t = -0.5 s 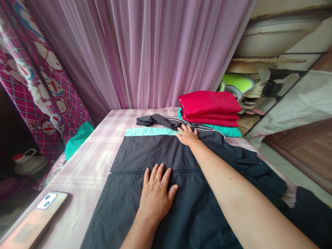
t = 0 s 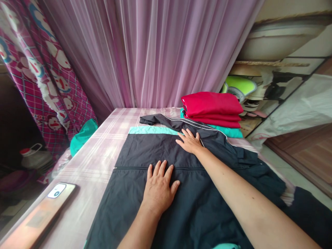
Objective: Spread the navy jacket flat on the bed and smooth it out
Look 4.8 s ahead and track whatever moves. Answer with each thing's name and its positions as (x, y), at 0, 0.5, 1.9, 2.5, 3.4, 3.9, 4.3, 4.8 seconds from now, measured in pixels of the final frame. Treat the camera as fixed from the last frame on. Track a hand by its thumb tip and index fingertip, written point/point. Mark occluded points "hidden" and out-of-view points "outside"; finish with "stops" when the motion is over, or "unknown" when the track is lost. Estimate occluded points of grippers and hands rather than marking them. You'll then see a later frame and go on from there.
navy jacket with teal side panels: (186, 174) (187, 176) (193, 177) stops
right hand: (176, 139)/(177, 133) (179, 142)/(175, 135) (206, 164)/(198, 162) (209, 164)/(201, 164) (204, 165)/(198, 162) stops

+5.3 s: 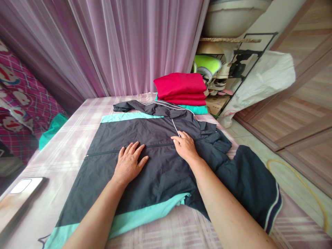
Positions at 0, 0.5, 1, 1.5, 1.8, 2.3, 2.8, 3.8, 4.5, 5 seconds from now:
right hand: (175, 140)/(170, 138) (174, 140)/(170, 140) (174, 141)/(170, 143) (176, 140)/(172, 142) (176, 140)/(172, 140) (172, 141)/(175, 133) (172, 140)/(175, 133) unknown

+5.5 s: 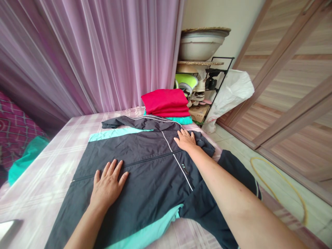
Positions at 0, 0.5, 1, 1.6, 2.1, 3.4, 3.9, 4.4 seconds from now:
navy jacket with teal side panels: (151, 165) (153, 165) (155, 167) (156, 168) (156, 176) (156, 176) (157, 176) (157, 170)
left hand: (124, 173)/(121, 161) (125, 172)/(121, 160) (127, 171)/(123, 160) (145, 205)/(143, 187) (146, 206)/(143, 186) (143, 202)/(143, 186) (144, 204)/(142, 185) (160, 221)/(157, 194)
right hand: (175, 137)/(178, 132) (184, 153)/(184, 143) (192, 155)/(192, 144) (190, 165)/(188, 155) (187, 215)/(186, 219) (186, 232)/(181, 222) (191, 237)/(187, 237) (179, 171)/(179, 158)

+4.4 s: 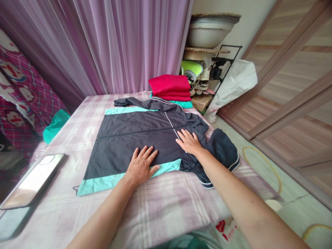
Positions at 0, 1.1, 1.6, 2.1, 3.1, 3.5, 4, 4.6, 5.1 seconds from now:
left hand: (158, 166)/(157, 152) (113, 146)/(113, 142) (96, 140)/(94, 140) unknown
right hand: (175, 139)/(176, 132) (181, 133)/(180, 128) (180, 133)/(179, 128) (180, 133)/(179, 128) (174, 132)/(173, 127) (175, 127)/(175, 121) (176, 127)/(178, 121) (160, 143)/(158, 136) (161, 143)/(159, 136)

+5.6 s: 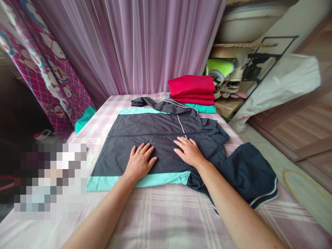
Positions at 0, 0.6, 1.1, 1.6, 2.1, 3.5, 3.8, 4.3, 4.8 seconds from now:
right hand: (176, 148)/(173, 142) (177, 149)/(174, 142) (177, 149)/(174, 142) (183, 143)/(182, 138) (187, 144)/(186, 139) stops

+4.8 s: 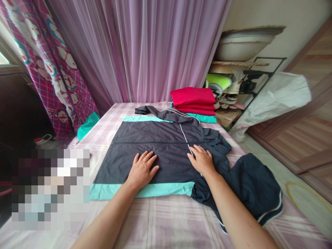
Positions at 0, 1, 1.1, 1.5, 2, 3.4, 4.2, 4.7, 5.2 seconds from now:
right hand: (189, 154)/(188, 148) (197, 153)/(197, 146) (197, 154)/(197, 147) (190, 154)/(186, 149) (190, 156)/(186, 157) (189, 156)/(187, 150) (189, 154)/(187, 152) (191, 152)/(189, 149) (197, 152)/(195, 148)

